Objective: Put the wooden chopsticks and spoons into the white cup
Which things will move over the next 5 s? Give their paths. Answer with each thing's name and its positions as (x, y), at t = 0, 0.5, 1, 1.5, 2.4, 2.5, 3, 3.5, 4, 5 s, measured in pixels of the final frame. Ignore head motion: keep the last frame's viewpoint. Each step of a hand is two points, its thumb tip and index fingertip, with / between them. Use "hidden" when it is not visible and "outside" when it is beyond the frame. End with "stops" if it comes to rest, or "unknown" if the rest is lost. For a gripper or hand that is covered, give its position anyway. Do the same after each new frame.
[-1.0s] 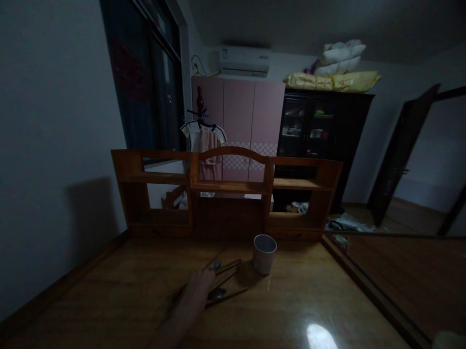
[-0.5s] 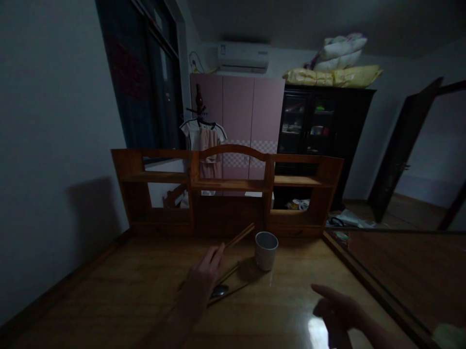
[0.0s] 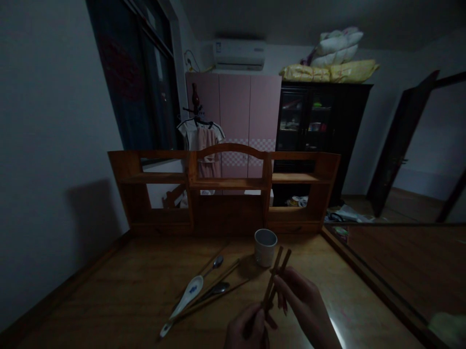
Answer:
bunch of wooden chopsticks: (272, 286) (271, 294) (266, 291) (243, 314) (225, 292) (226, 291) (231, 272) (247, 279) (247, 284) (262, 283)
left hand: (266, 307)/(274, 313) (276, 318)/(275, 312) (269, 313)/(267, 306) (201, 298)/(200, 288) (201, 291)/(203, 283) unknown
right hand: (277, 279)/(275, 284) (273, 287)/(273, 291) (272, 288)/(268, 287) (267, 279)/(271, 280) (241, 281)/(248, 276) (240, 281)/(246, 276) (236, 269)/(232, 258) (247, 276)/(243, 278) (247, 279)/(244, 283) (265, 275)/(264, 274)

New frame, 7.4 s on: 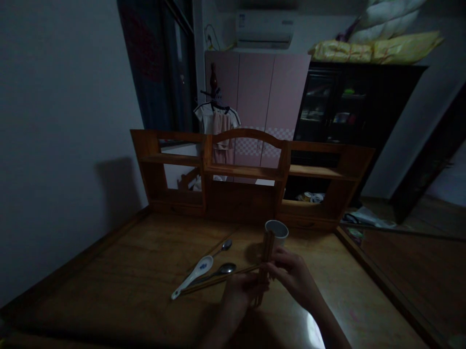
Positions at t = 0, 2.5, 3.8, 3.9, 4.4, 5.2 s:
bunch of wooden chopsticks: (264, 269) (222, 263) (273, 280) (274, 280) (272, 277) (274, 287)
right hand: (267, 264)/(268, 273) (231, 257)/(228, 259) (273, 272)/(272, 276) (275, 272)/(272, 276) (268, 272)/(267, 278) (269, 285)/(264, 289)

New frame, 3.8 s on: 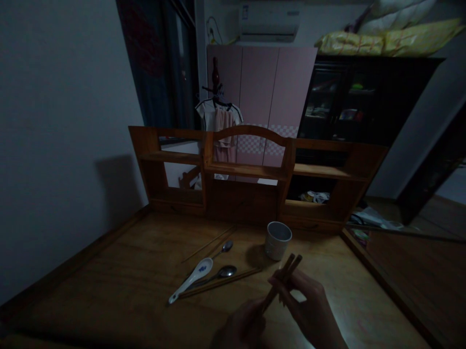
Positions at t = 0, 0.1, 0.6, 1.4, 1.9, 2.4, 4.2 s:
bunch of wooden chopsticks: (275, 289) (277, 289) (274, 286) (276, 297) (281, 283) (282, 284) (268, 298)
left hand: (265, 321)/(266, 302) (265, 320)/(267, 302) (267, 322)/(272, 321) (267, 319)/(274, 328) (273, 330)/(277, 332) (267, 322)/(273, 325) (268, 319)/(271, 306)
right hand: (276, 282)/(275, 286) (278, 282)/(275, 285) (270, 282)/(269, 288) (271, 297)/(266, 300) (279, 279)/(275, 291) (283, 274)/(279, 287) (270, 298)/(263, 292)

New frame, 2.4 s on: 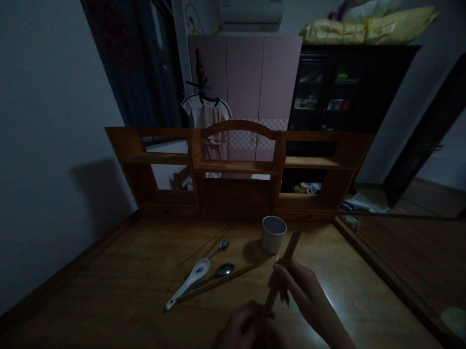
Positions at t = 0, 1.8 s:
bunch of wooden chopsticks: (279, 277) (266, 293)
left hand: (266, 316)/(273, 318) (267, 313)/(269, 300)
right hand: (279, 268)/(276, 282) (267, 294)/(260, 289)

